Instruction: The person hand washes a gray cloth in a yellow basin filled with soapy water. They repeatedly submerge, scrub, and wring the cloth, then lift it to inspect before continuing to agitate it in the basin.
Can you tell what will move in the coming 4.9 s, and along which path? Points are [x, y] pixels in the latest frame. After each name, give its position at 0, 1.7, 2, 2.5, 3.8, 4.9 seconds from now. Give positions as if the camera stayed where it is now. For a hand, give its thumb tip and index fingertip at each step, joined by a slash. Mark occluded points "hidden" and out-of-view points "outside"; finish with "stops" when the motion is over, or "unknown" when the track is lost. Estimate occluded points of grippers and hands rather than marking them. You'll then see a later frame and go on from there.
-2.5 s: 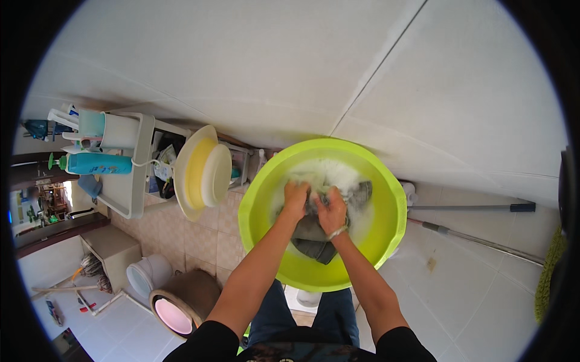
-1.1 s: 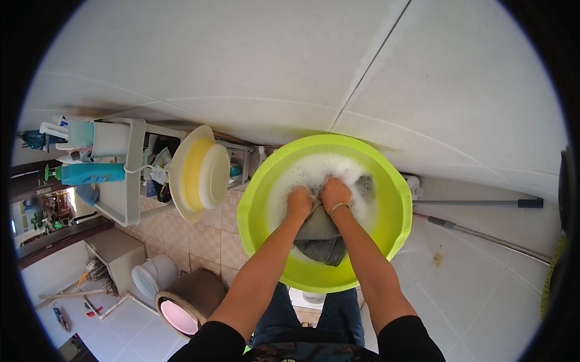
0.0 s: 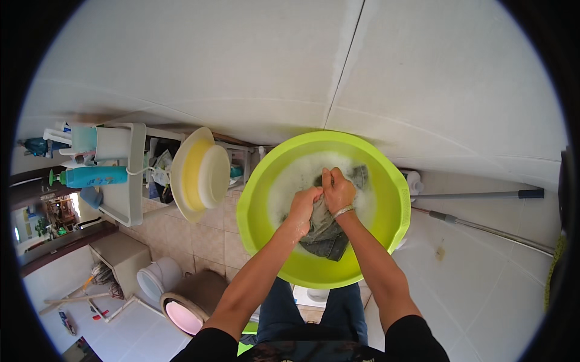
gray cloth garment: [324, 222] [322, 231] [321, 219] [319, 220] [333, 199] [314, 211]
left hand: [310, 183]/[314, 190] [317, 195]/[319, 199] [295, 194]/[302, 201] [288, 194]/[294, 204] [310, 185]/[319, 187] [291, 180]/[295, 185]
right hand: [322, 172]/[330, 179] [315, 188]/[320, 197] [354, 179]/[343, 197] [356, 183]/[344, 203] [297, 202]/[305, 203] [328, 175]/[331, 183]

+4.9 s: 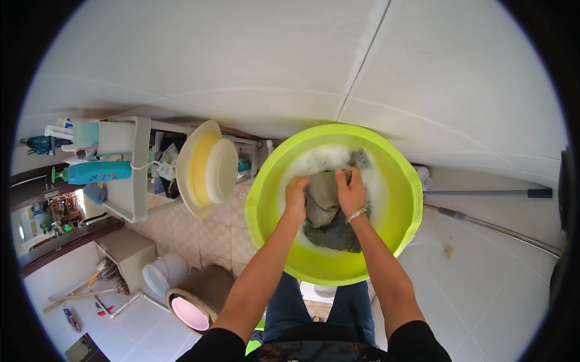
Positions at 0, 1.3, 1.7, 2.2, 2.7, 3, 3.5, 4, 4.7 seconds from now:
gray cloth garment: [326, 206] [349, 198] [326, 206] [348, 200] [359, 208] [330, 208] [331, 214] [355, 199] [326, 205]
left hand: [304, 174]/[308, 179] [329, 194]/[329, 193] [305, 174]/[306, 180] [314, 177]/[322, 179] [326, 188]/[328, 194] [314, 178]/[318, 184] [320, 185]/[315, 188] [320, 183]/[328, 182] [306, 174]/[314, 175]
right hand: [342, 169]/[345, 177] [313, 192]/[319, 200] [337, 171]/[344, 172] [305, 200]/[311, 200] [313, 190]/[320, 200] [338, 163]/[343, 181] [337, 177]/[339, 172] [313, 193]/[322, 199] [339, 165]/[341, 171]

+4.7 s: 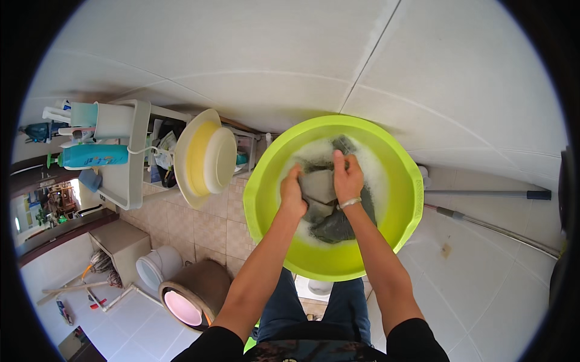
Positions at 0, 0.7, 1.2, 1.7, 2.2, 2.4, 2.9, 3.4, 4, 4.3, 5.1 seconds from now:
gray cloth garment: [324, 199] [342, 189] [342, 198] [327, 217] [331, 220] [332, 217] [339, 214] [338, 215] [343, 217] [334, 217] [333, 196]
left hand: [304, 168]/[312, 169] [309, 171]/[317, 177] [320, 184]/[327, 188] [287, 184]/[302, 193] [284, 189]/[293, 204] [288, 196]/[296, 209] [327, 233]/[319, 231] [321, 212]/[315, 214] [310, 202]/[312, 203] [297, 197]/[297, 196] [314, 182]/[310, 180]
right hand: [337, 159]/[339, 165] [300, 195]/[310, 200] [306, 199]/[309, 201] [349, 199]/[348, 195] [356, 213]/[372, 204] [357, 212]/[371, 204] [360, 223]/[364, 218] [351, 212]/[358, 213] [374, 198]/[385, 198] [364, 213]/[386, 210] [346, 175]/[353, 170]

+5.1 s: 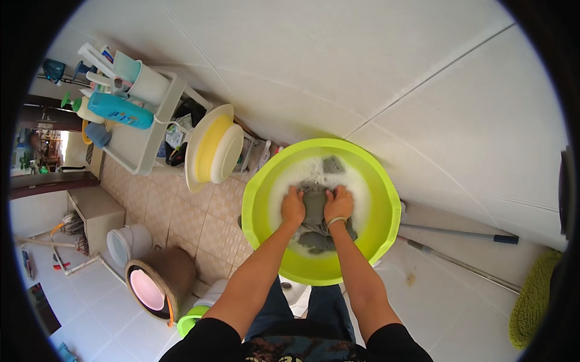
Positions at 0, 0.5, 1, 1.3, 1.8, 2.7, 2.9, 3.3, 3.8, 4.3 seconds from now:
gray cloth garment: [314, 210] [331, 201] [330, 217] [318, 214] [311, 220] [331, 208] [318, 212] [312, 221] [334, 212] [329, 207]
left hand: [300, 194]/[297, 191] [301, 175]/[303, 188] [312, 184]/[314, 193] [313, 182]/[308, 197] [300, 196]/[295, 192] [314, 183]/[312, 192] [306, 178]/[305, 189] [303, 197]/[300, 198] [308, 184]/[312, 190] [313, 187]/[312, 196]
right hand: [330, 194]/[337, 190] [301, 208]/[303, 208] [309, 191]/[312, 198] [316, 183]/[320, 194] [323, 191]/[326, 191] [306, 198]/[307, 207] [321, 178]/[323, 190] [319, 189]/[325, 193] [304, 195]/[310, 201] [305, 195]/[308, 202]

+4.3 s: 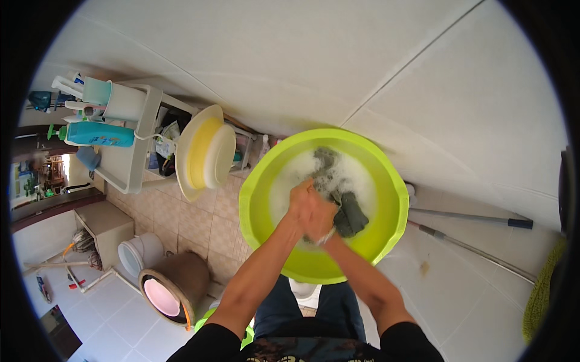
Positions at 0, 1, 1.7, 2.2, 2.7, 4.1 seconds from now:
gray cloth garment: [337, 201] [330, 196] [328, 215] [318, 218] [328, 197] [329, 205]
left hand: [319, 180]/[319, 190] [311, 178]/[316, 185] [319, 180]/[314, 199] [311, 203]/[314, 202] [278, 171]/[279, 165] [311, 190]/[316, 192]
right hand: [311, 191]/[315, 197] [297, 216]/[303, 216] [335, 172]/[339, 188] [324, 176]/[318, 186] [365, 188]/[366, 182] [325, 180]/[331, 191]

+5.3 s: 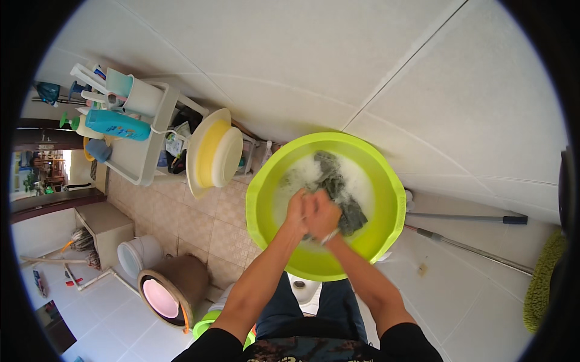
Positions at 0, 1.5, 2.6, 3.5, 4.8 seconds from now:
gray cloth garment: [337, 197] [313, 204] [318, 200] [328, 210] [333, 245]
left hand: [306, 191]/[313, 194] [297, 187]/[300, 190] [310, 218]/[303, 209] [302, 235]/[296, 221] [313, 246]/[285, 205]
right hand: [307, 199]/[312, 203] [321, 187]/[327, 184] [324, 177]/[338, 159] [357, 232]/[352, 225] [340, 210]/[346, 206]

